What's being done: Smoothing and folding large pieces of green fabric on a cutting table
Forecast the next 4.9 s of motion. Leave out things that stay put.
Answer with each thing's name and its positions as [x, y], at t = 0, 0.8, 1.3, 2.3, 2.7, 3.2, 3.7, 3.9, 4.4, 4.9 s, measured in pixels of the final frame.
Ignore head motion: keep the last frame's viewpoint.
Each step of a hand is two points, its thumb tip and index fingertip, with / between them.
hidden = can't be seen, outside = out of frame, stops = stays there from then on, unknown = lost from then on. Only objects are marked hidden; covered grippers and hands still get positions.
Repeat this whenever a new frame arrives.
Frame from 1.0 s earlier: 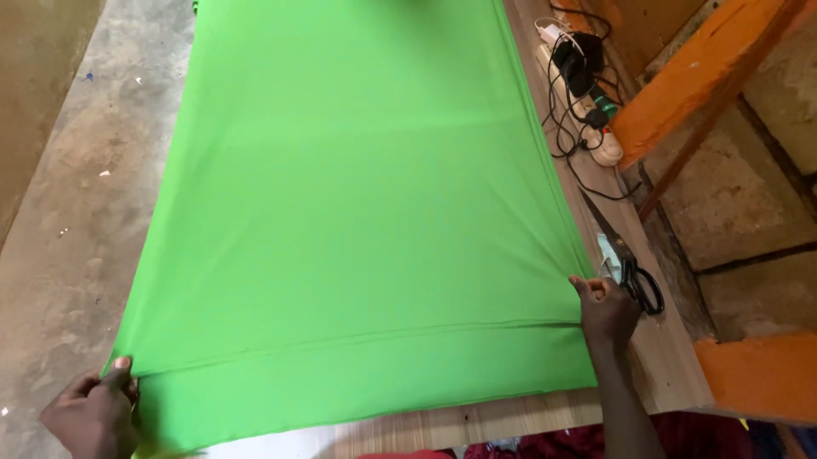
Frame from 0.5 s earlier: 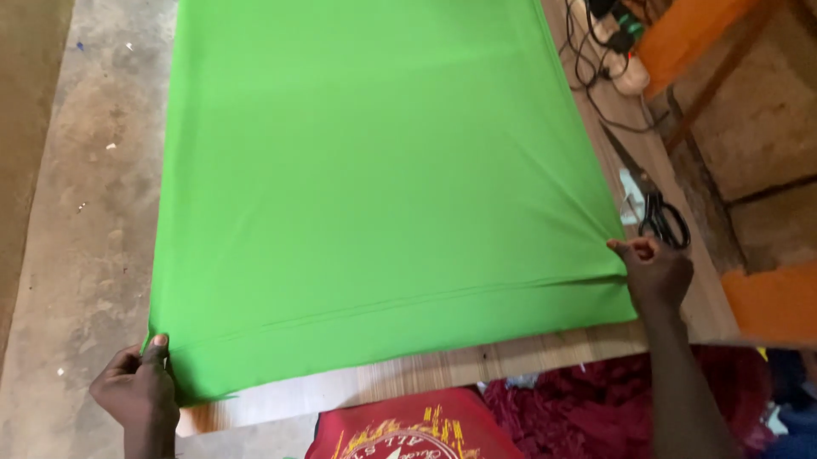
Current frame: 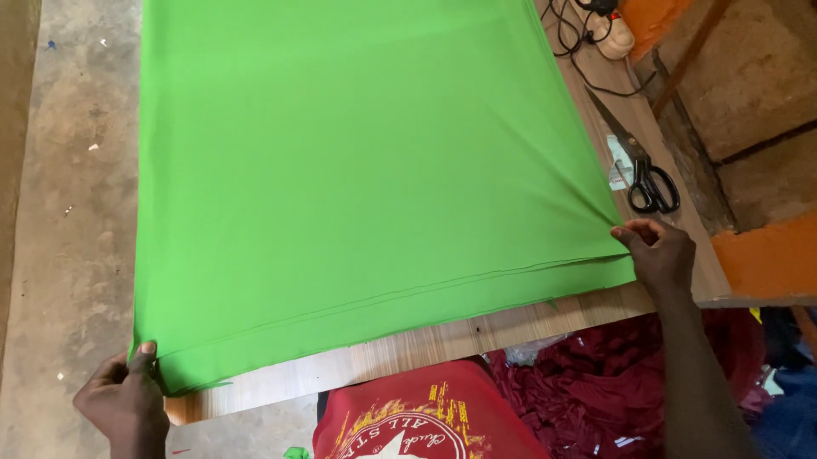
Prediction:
large green fabric: [364, 153] [376, 159] [398, 158] [383, 177] [391, 174] [387, 156] [379, 142] [358, 152] [346, 125] [347, 130]
left hand: [146, 344]/[145, 353] [156, 360]/[152, 379] [160, 377]/[157, 388] [158, 390]/[152, 396] [163, 382]/[158, 393] [160, 389]/[141, 359] [432, 243]/[399, 204] [450, 249]/[417, 202] [456, 249]/[424, 203] [457, 250]/[425, 206]
right hand: [614, 230]/[623, 230] [623, 243]/[633, 246] [636, 245]/[631, 252] [633, 253]/[639, 253] [637, 255]/[643, 259] [635, 262]/[641, 260] [625, 263]/[635, 271] [619, 259]/[631, 261] [536, 213]/[566, 182] [587, 236]/[615, 205]

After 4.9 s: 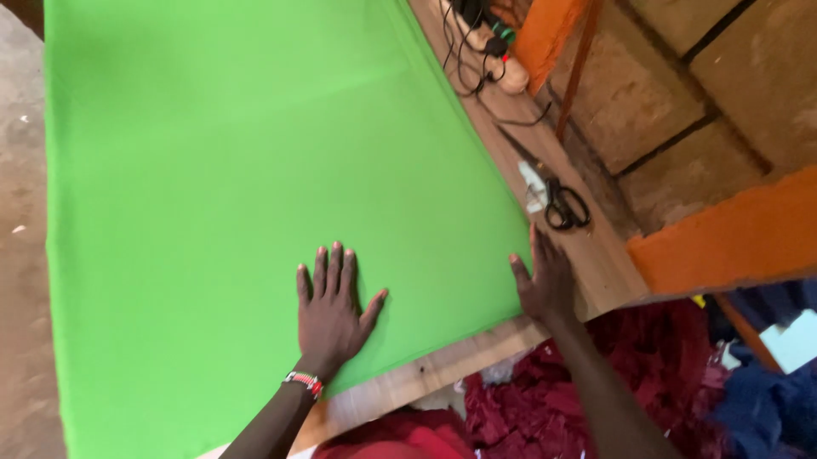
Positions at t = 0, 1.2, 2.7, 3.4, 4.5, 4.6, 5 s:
large green fabric: [262, 191] [303, 227] [285, 193] [299, 179] [326, 169] [327, 170] [316, 177]
left hand: [387, 292]/[351, 253] [390, 293]/[352, 251] [438, 262]/[422, 249] [512, 245]/[510, 244] [527, 253]/[526, 258] [550, 249]/[527, 263] [521, 248]/[517, 255]
right hand: [511, 258]/[532, 225] [512, 263]/[536, 226] [512, 265]/[534, 229] [533, 275]/[548, 266] [544, 291]/[553, 288] [534, 291]/[543, 289] [550, 285]/[557, 285]

